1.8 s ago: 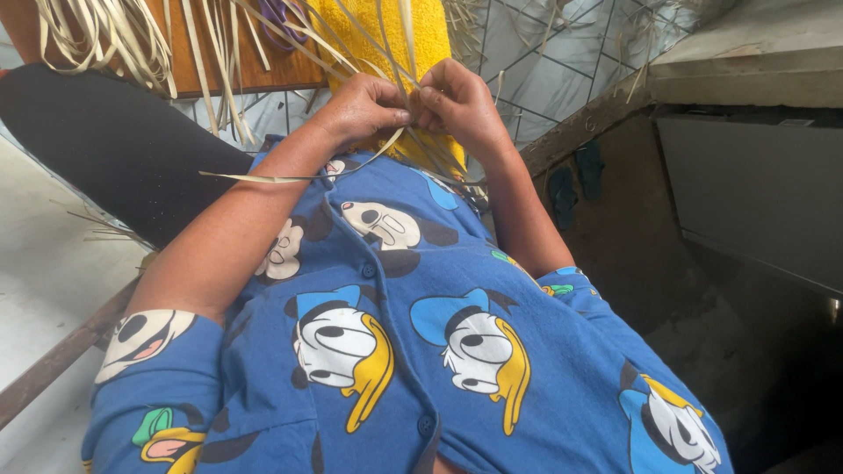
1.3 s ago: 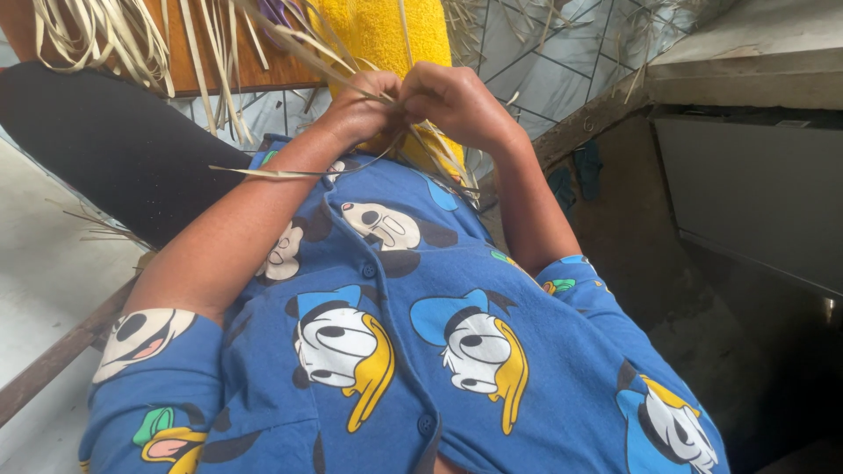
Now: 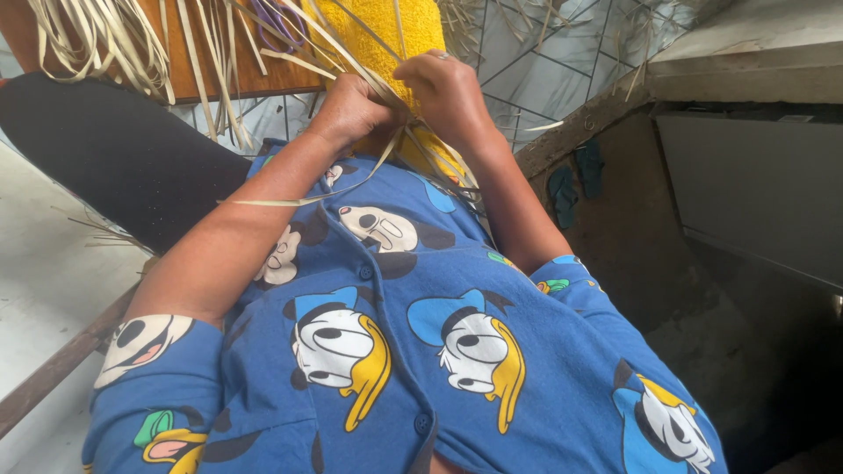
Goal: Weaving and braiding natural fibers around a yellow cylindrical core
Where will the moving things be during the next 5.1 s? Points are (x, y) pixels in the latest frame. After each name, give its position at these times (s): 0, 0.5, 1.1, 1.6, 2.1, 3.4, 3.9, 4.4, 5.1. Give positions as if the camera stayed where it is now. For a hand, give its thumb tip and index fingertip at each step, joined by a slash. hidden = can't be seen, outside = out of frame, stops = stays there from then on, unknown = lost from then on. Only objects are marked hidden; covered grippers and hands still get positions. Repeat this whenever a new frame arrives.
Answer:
right hand: (410, 85)/(400, 76) (409, 87)/(411, 83) (413, 97)/(421, 97) (433, 117)/(437, 116) (429, 111)/(425, 99) (416, 101)/(422, 102) (414, 102)/(421, 103) (411, 99)/(417, 100) (402, 108)/(409, 107)

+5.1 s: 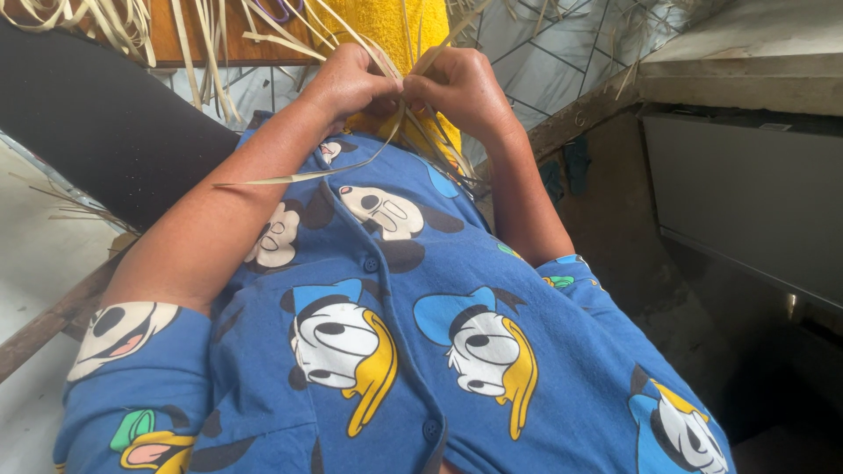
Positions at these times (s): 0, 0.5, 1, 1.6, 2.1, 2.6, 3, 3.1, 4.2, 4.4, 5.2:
partly woven bunch of pale fiber strips: (402, 95) (406, 97) (406, 96) (407, 93) (410, 94) (414, 95) (413, 93) (412, 96) (416, 101) (411, 94) (417, 41)
left hand: (395, 87)/(399, 80) (401, 99)/(400, 82) (393, 91)/(397, 77) (390, 95)/(403, 81) (395, 95)/(405, 88) (404, 99)/(399, 98) (401, 97)/(403, 91) (404, 92)/(402, 89) (407, 104)/(402, 88) (401, 103)/(403, 92) (418, 56)/(411, 14)
right hand: (409, 89)/(416, 88) (424, 96)/(420, 86) (424, 104)/(424, 96) (450, 128)/(454, 124) (444, 64)/(452, 64) (435, 45)/(442, 48) (431, 104)/(436, 96) (433, 108)/(434, 102) (422, 129)/(415, 114) (438, 92)/(435, 82) (406, 68)/(403, 91)

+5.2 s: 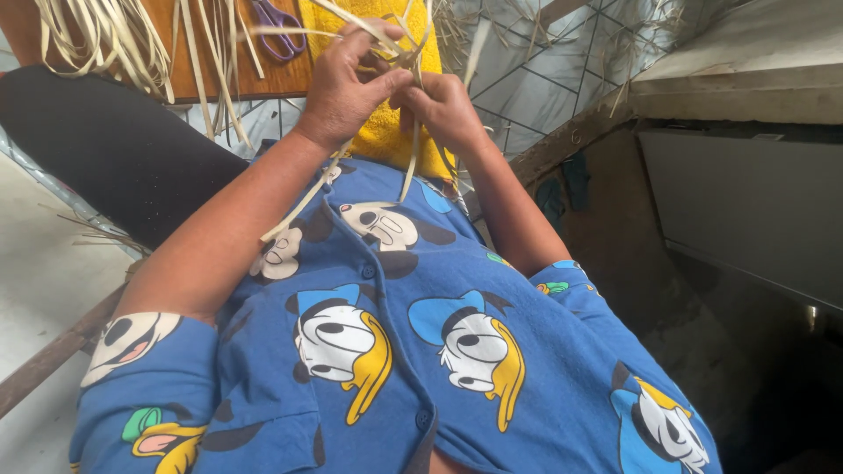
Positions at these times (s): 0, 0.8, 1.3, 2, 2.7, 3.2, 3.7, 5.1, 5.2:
partly woven bunch of pale fiber strips: (408, 63) (385, 102) (389, 106) (400, 117) (406, 113) (398, 107) (397, 109) (403, 114) (402, 118)
left hand: (409, 76)/(401, 39) (390, 53)/(375, 17) (342, 43)/(320, 50) (391, 122)/(391, 119) (399, 121)/(398, 109) (346, 150)/(329, 145) (380, 97)/(390, 97) (394, 119)/(397, 115) (394, 116)/(396, 114)
right hand: (400, 88)/(398, 109) (405, 129)/(416, 137) (412, 137)/(427, 151) (455, 108)/(447, 95) (422, 112)/(416, 101) (410, 111)/(410, 100) (412, 111)/(403, 101) (412, 133)/(413, 128) (408, 142)/(410, 137)

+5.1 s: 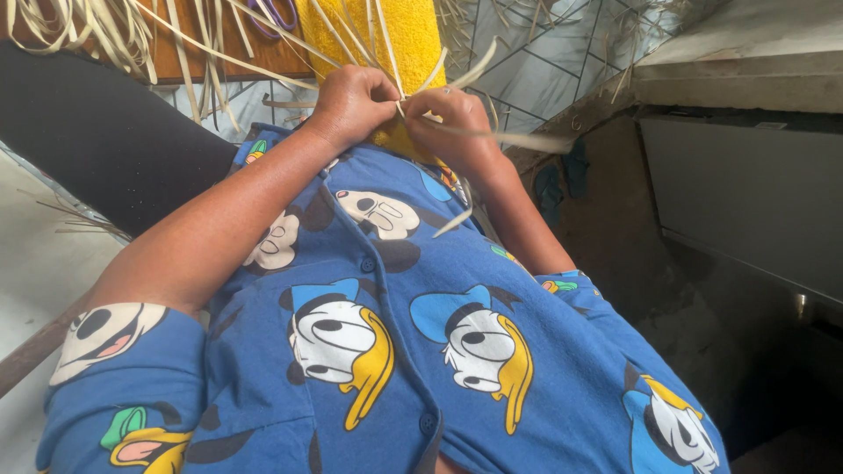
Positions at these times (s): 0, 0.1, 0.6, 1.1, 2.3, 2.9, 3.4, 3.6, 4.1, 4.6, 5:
right hand: (410, 125)/(411, 120) (406, 134)/(408, 130) (423, 107)/(428, 103) (414, 119)/(419, 109) (393, 97)/(395, 86) (423, 116)/(427, 106) (416, 143)/(407, 130) (407, 147)/(404, 135) (417, 121)/(414, 112) (417, 128)/(415, 105) (420, 115)/(412, 104)

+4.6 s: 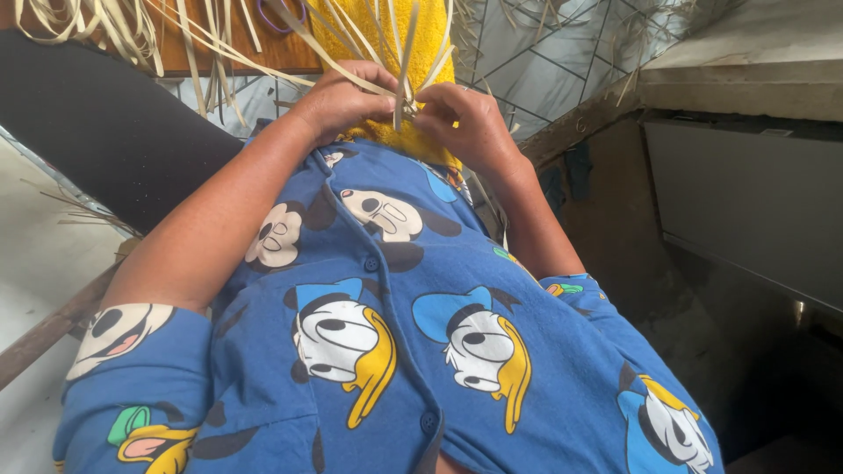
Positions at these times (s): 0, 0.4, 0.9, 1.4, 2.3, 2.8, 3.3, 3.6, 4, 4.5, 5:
left hand: (397, 105)/(400, 95) (389, 105)/(395, 103) (392, 105)/(394, 100) (388, 100)/(404, 91) (393, 104)/(395, 94) (392, 99)/(389, 77) (393, 98)/(394, 95) (392, 102)/(397, 95) (391, 89)/(393, 87) (388, 82)/(392, 75) (390, 88)/(392, 84)
right hand: (424, 126)/(422, 102) (427, 113)/(419, 102) (422, 102)/(418, 97) (426, 104)/(422, 98) (415, 98)/(417, 93) (418, 105)/(416, 96) (418, 100)/(420, 96) (421, 103)/(425, 99) (421, 105)/(419, 100) (416, 100)/(416, 92) (413, 115)/(418, 107)

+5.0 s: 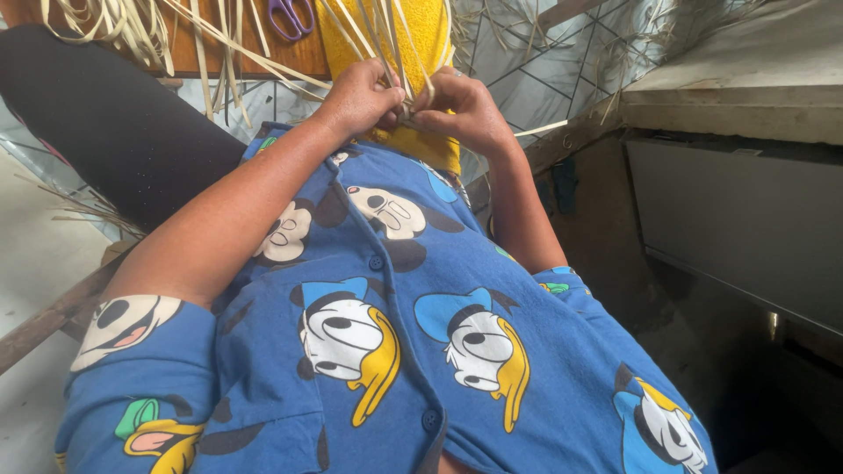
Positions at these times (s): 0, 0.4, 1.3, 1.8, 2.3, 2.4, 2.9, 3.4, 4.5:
partly woven bunch of pale fiber strips: (407, 112) (410, 113) (418, 118) (424, 127) (425, 131) (427, 131) (425, 126) (417, 117) (416, 111)
left hand: (396, 93)/(398, 89) (402, 111)/(405, 105) (393, 123)/(411, 109) (392, 130)/(416, 134) (402, 136)/(404, 155) (401, 134)/(401, 152) (396, 129)/(411, 121) (408, 88)/(393, 78) (404, 113)/(408, 112)
right hand: (418, 120)/(424, 112) (420, 107)/(426, 95) (423, 142)/(431, 142) (424, 136)/(433, 124) (428, 135)/(434, 132) (428, 135)/(434, 133) (427, 136)/(435, 128) (428, 121)/(430, 115) (423, 117)/(429, 111)

